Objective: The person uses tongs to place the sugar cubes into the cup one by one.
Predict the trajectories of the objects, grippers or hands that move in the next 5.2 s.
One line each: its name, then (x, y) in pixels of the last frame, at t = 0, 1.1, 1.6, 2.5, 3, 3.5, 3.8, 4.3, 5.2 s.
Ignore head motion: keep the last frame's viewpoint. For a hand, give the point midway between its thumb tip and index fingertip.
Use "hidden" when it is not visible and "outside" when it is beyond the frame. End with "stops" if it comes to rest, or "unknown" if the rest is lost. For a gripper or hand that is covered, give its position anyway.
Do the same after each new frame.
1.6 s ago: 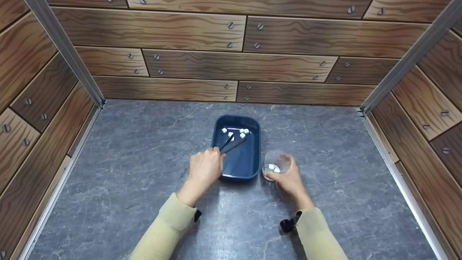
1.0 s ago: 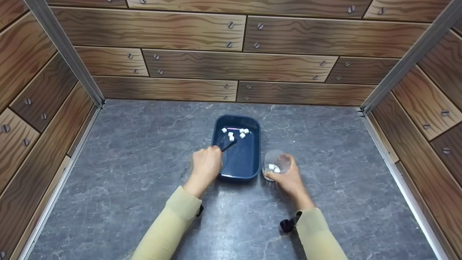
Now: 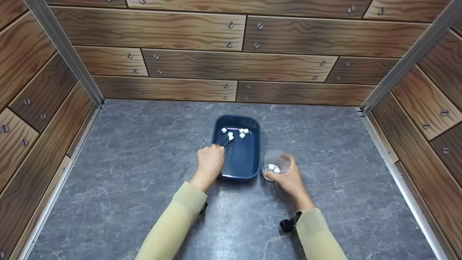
metal tongs: (227, 143) (227, 148) (230, 147) (247, 155) (256, 163) (261, 165) (263, 165) (260, 159) (242, 153)
white sugar cube: (231, 138) (232, 142) (237, 140) (260, 146) (270, 156) (274, 159) (275, 159) hidden hidden
left hand: (226, 155) (225, 159) (226, 160) (244, 165) (250, 173) (256, 175) (257, 175) (253, 172) (237, 166)

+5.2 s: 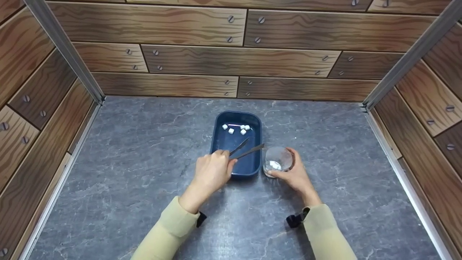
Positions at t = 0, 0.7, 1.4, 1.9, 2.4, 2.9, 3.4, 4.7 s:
metal tongs: (243, 150) (232, 146) (223, 138) (224, 135) (225, 135) (225, 134) (225, 135) (231, 136)
white sugar cube: (231, 131) (231, 131) (231, 131) (231, 131) (231, 131) (232, 130) (231, 131) (243, 127)
left hand: (238, 163) (229, 157) (222, 149) (222, 145) (223, 144) (224, 144) (223, 145) (227, 147)

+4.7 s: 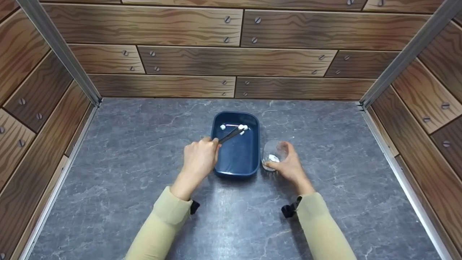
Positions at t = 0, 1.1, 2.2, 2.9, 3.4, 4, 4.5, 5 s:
metal tongs: (229, 136) (241, 151) (248, 149) (223, 141) (217, 135) (220, 133) stops
white sugar cube: (241, 127) (254, 144) hidden hidden hidden hidden hidden hidden
left hand: (226, 147) (235, 161) (243, 160) (221, 153) (216, 147) (219, 142) stops

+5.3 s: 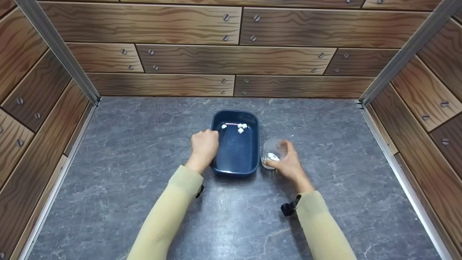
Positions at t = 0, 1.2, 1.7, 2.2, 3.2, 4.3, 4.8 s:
metal tongs: (220, 130) (225, 138) (233, 139) (244, 144) (253, 145) (230, 140) (231, 137)
white sugar cube: (224, 126) (234, 131) (244, 131) (258, 136) hidden hidden hidden
left hand: (222, 140) (223, 149) (230, 150) (239, 154) (249, 154) (229, 151) (229, 148)

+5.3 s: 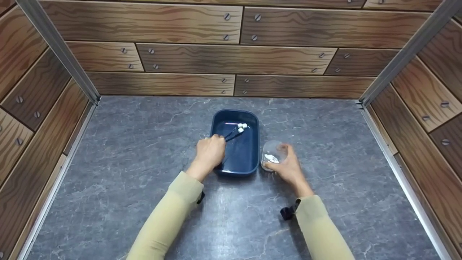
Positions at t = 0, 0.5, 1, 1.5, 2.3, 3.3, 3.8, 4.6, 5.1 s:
metal tongs: (231, 136) (232, 135) (234, 135) (234, 135) (229, 137) (247, 138) (259, 144) (267, 150) (254, 147)
white sugar cube: (240, 130) (240, 130) (240, 129) (240, 130) (236, 132) (261, 128) (274, 135) (282, 142) (267, 139)
left hand: (228, 148) (229, 147) (232, 145) (232, 145) (226, 149) (242, 149) (251, 156) (256, 162) (247, 158)

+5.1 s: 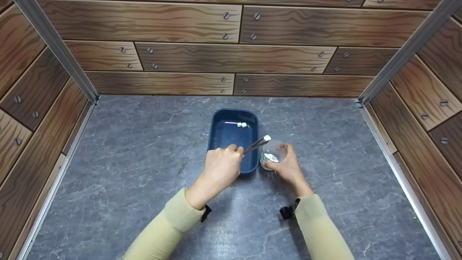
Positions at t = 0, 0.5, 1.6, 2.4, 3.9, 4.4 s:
metal tongs: (254, 146) (261, 150) (233, 132) (230, 128) (234, 126) (232, 130)
left hand: (247, 157) (253, 161) (230, 143) (227, 137) (234, 135) (232, 137)

